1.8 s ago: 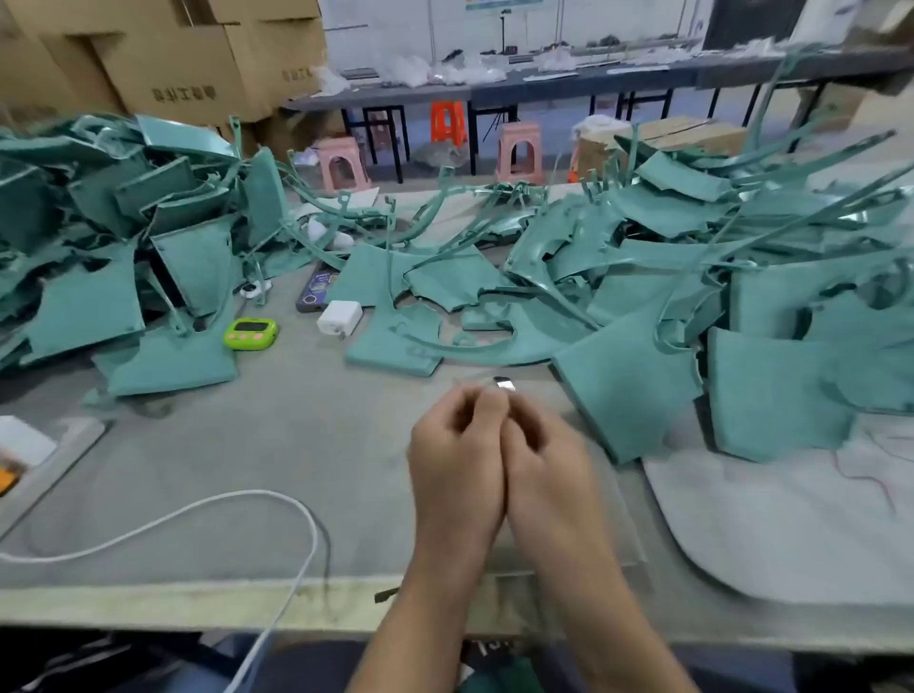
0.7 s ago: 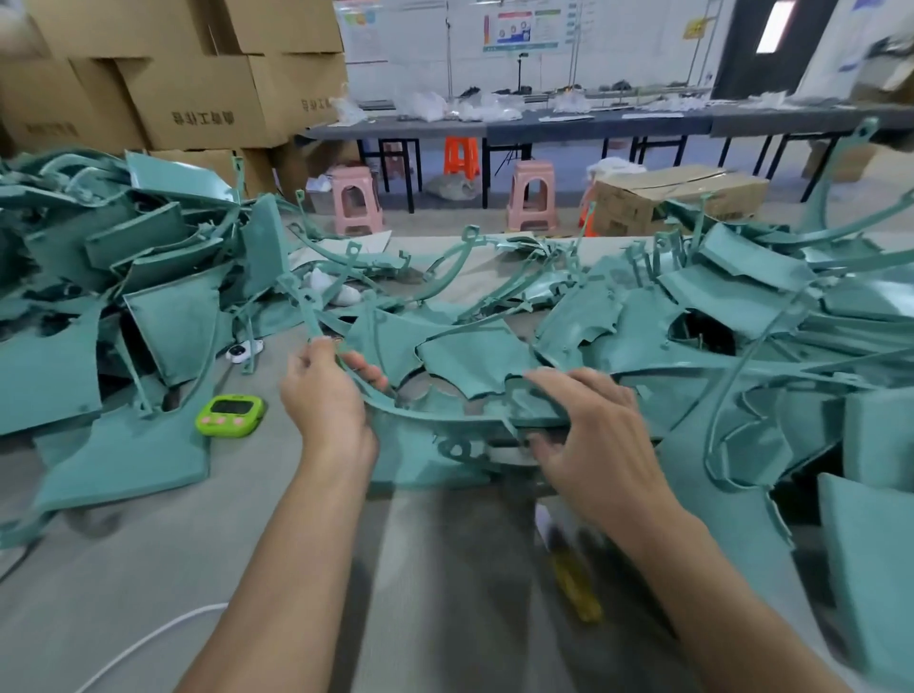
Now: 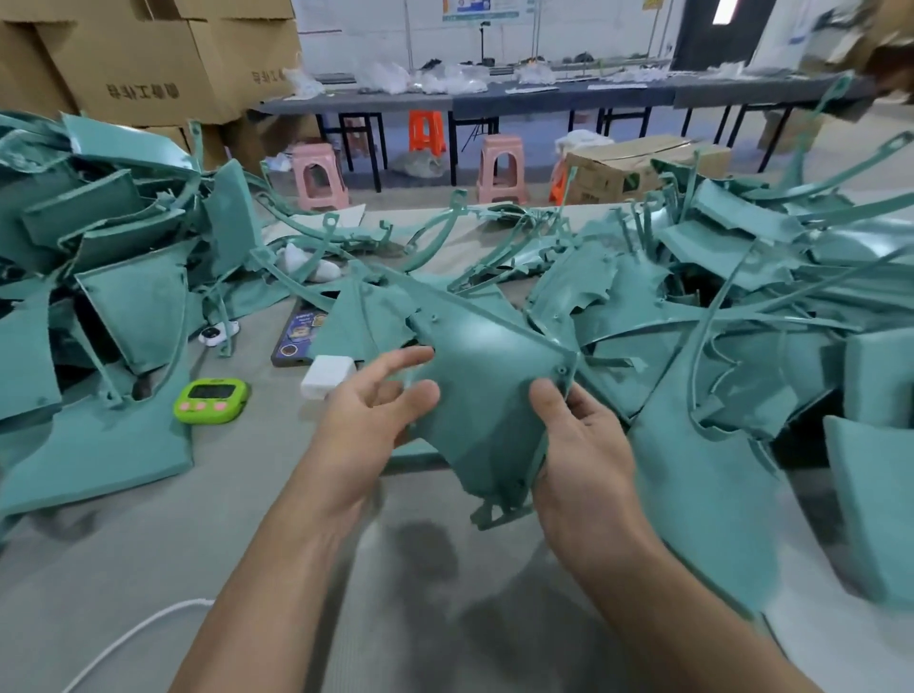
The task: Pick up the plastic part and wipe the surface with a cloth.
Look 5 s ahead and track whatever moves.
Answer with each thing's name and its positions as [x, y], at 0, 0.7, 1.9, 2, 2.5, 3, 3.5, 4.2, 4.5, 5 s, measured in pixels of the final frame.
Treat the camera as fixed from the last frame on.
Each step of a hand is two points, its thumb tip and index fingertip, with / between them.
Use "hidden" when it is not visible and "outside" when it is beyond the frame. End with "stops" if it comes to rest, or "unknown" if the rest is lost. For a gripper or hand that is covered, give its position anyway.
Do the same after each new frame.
green plastic part with curved arm: [483, 393] [403, 406] [470, 471] [468, 471] [457, 461] [471, 470] [482, 475] [690, 434] [829, 506] outside
green plastic part with curved arm: [704, 493] [704, 493] [635, 407] [626, 386] [652, 350] [702, 400] [617, 414] [641, 368] stops
left hand: [441, 385]/[434, 348] [368, 393]/[366, 349] [430, 403]/[413, 387] [428, 405]/[414, 390] [409, 400]/[391, 383] [428, 409]/[412, 399] [437, 400]/[425, 394] [676, 379]/[642, 377] [890, 436]/[811, 419] outside
right hand: [531, 379]/[511, 372] [568, 398]/[553, 401] [653, 421]/[687, 338] [644, 394]/[681, 320] [703, 376]/[680, 315] [791, 356]/[812, 366] [620, 325]/[641, 296] [825, 408]/[803, 457] outside outside

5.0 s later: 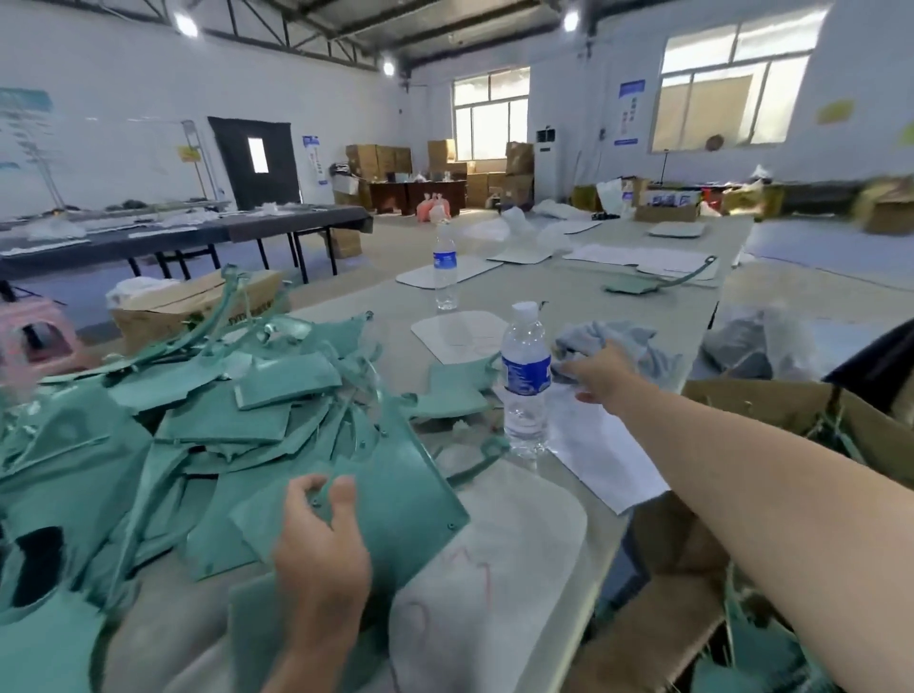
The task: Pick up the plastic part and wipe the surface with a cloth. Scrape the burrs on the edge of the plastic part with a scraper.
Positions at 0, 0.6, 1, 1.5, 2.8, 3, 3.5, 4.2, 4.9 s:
green plastic part with curved arm: [397, 500] [400, 462] [365, 467] outside outside [5, 650] [81, 548] outside outside
blue-grey cloth: [617, 347] [578, 323] [555, 172] [163, 490] [250, 456] [305, 415] [292, 428] outside [103, 621]
left hand: [336, 478]/[329, 485] [340, 447]/[340, 450] [295, 436]/[291, 445] outside outside outside outside/[4, 562] outside outside
right hand: [555, 364]/[596, 329] [582, 297]/[575, 297] [601, 85]/[595, 76] [180, 328]/[127, 342] [220, 496]/[224, 484] [267, 447]/[241, 434] [221, 464]/[214, 454] outside outside

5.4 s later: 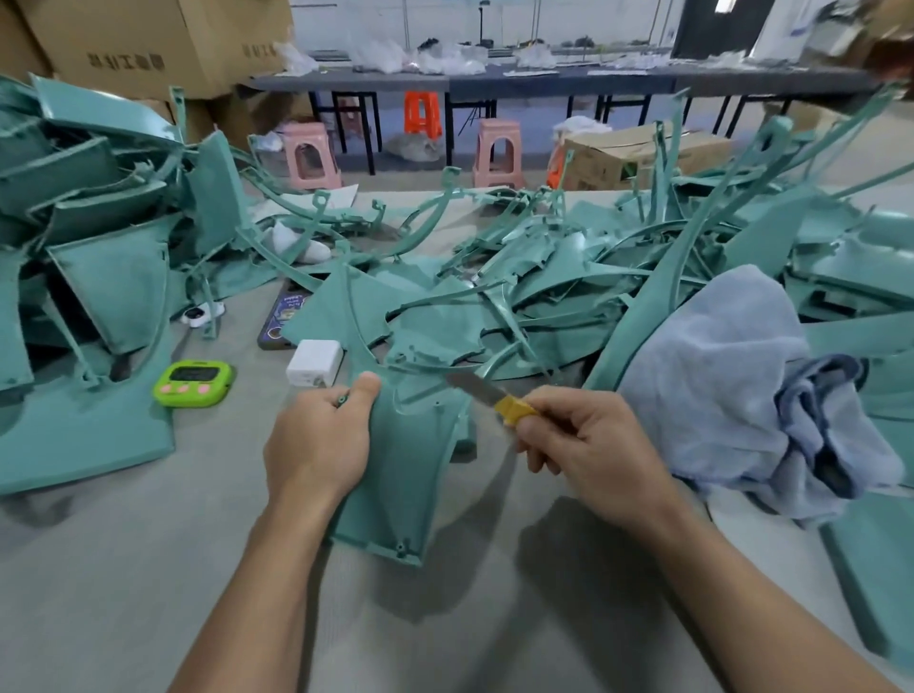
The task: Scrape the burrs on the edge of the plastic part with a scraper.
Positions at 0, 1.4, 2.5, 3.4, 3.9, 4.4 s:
green plastic part with curved arm: [403, 464] [372, 482] [421, 387] [428, 374] [409, 387] [412, 383]
scraper blade with yellow handle: [497, 400] [548, 351] [641, 320] [436, 404] [510, 335] [531, 329]
left hand: [366, 371]/[352, 425] [356, 393]/[332, 432] [434, 446]/[432, 389] [400, 407]/[400, 367] stops
right hand: [517, 421]/[516, 440] [559, 374]/[559, 402] [604, 343]/[602, 343] [461, 423]/[489, 462] [529, 358]/[544, 394] [547, 345]/[556, 382]

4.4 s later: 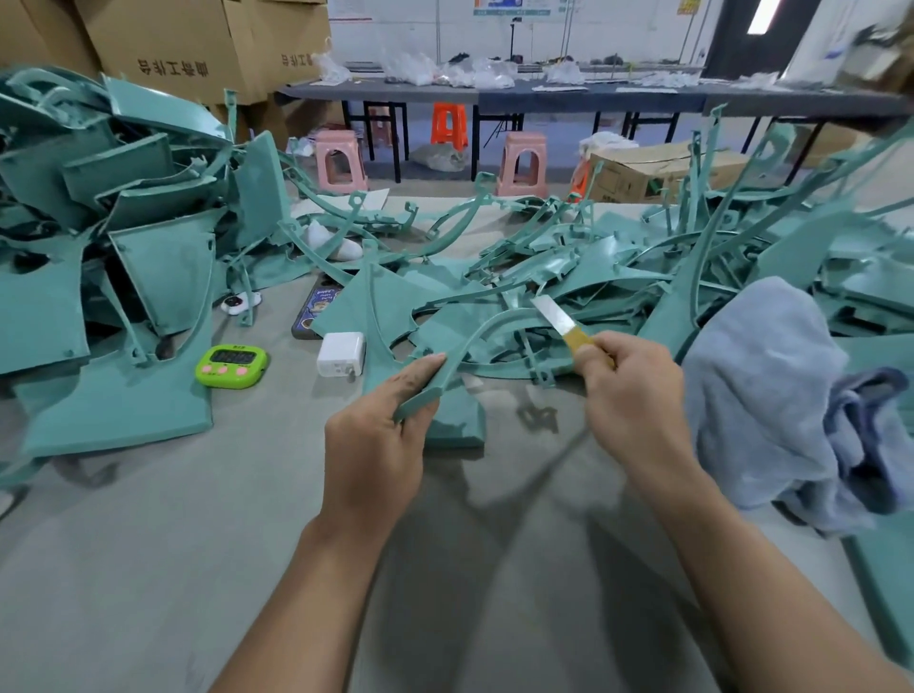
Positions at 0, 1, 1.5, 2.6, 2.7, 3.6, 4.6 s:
green plastic part with curved arm: [446, 372] [448, 357] [459, 378] [453, 375] [452, 373] [450, 435] [440, 423]
scraper blade with yellow handle: [564, 327] [609, 306] [568, 334] [617, 344] [581, 328] [539, 381] [613, 334]
left hand: [433, 390]/[433, 351] [436, 377]/[435, 338] [436, 397]/[446, 347] [427, 395]/[440, 344] [431, 385]/[438, 338] [426, 409]/[438, 390] [418, 405]/[424, 376]
right hand: [579, 344]/[586, 380] [615, 334]/[601, 357] [588, 355]/[587, 377] [632, 356]/[633, 386] [598, 351]/[587, 375] [570, 389]/[575, 412] [638, 351]/[643, 382]

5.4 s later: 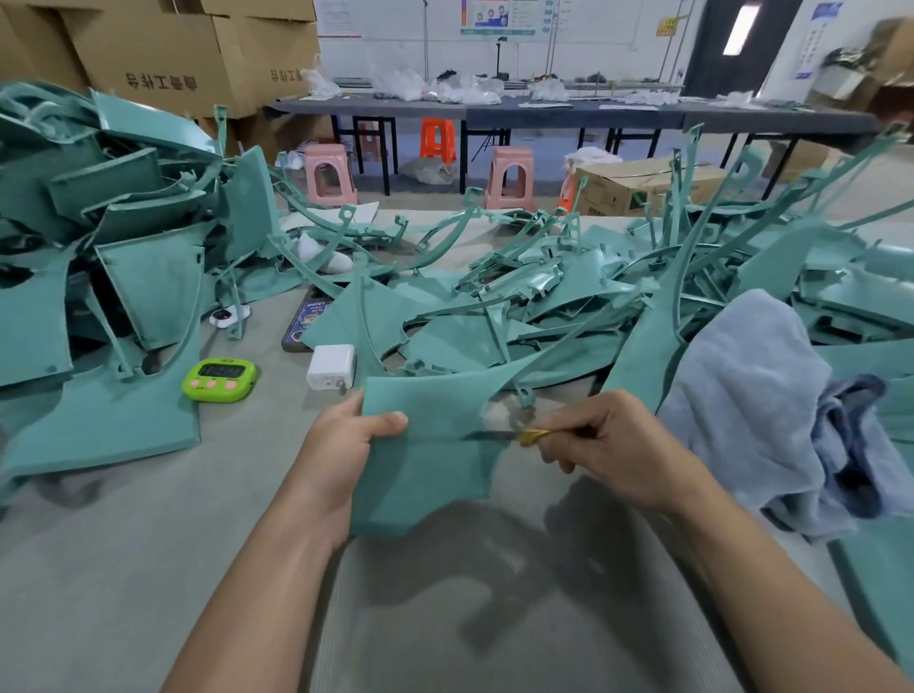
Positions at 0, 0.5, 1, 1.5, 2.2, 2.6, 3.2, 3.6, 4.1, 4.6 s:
green plastic part with curved arm: [426, 446] [428, 446] [416, 424] [420, 429] [424, 406] [483, 375] [483, 447] [518, 434] [456, 391] [454, 381]
scraper blade with yellow handle: [517, 436] [518, 450] [500, 398] [500, 419] [546, 375] [538, 379] [517, 387] [546, 360] [522, 376] [526, 352]
left hand: [407, 423]/[422, 394] [409, 429]/[426, 400] [395, 411]/[402, 412] [400, 417]/[407, 414] [398, 404]/[401, 376] [451, 402]/[456, 362] [450, 415]/[427, 362] [469, 486]/[526, 421] [447, 396]/[451, 376] [442, 395]/[447, 377]
right hand: [539, 437]/[523, 439] [541, 445]/[519, 443] [521, 423]/[509, 433] [525, 427]/[515, 435] [544, 408]/[531, 412] [525, 414]/[516, 416] [519, 414]/[507, 421] [542, 390]/[532, 400] [539, 399]/[530, 420] [536, 381]/[552, 419]

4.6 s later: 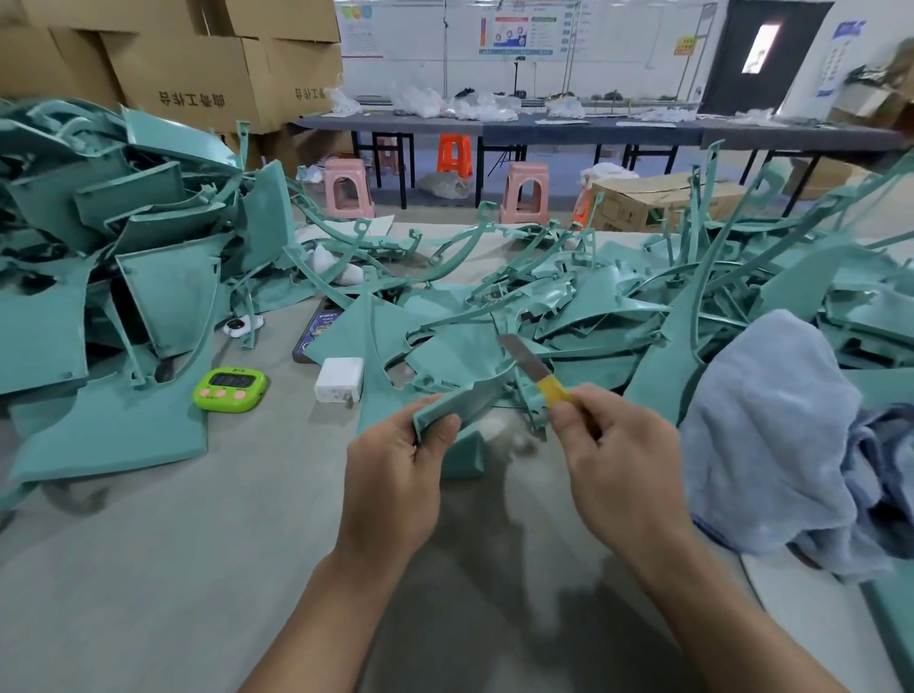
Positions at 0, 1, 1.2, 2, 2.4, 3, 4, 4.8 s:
green plastic part with curved arm: [464, 400] [492, 401] [493, 384] [461, 381] [455, 390] [453, 390] [462, 421] [457, 417]
scraper blade with yellow handle: [538, 373] [566, 370] [578, 363] [551, 401] [515, 412] [521, 406] [543, 400] [579, 382]
left hand: [451, 414]/[457, 396] [446, 433]/[478, 400] [466, 442]/[511, 408] [428, 435]/[437, 398] [426, 447]/[438, 406] [427, 442]/[435, 406] [449, 441]/[435, 381] [458, 408]/[446, 410]
right hand: [549, 403]/[564, 443] [572, 401]/[556, 406] [579, 404]/[559, 407] [552, 429]/[534, 453] [533, 436]/[518, 460] [535, 428]/[523, 453] [541, 434]/[528, 438] [586, 416]/[565, 440]

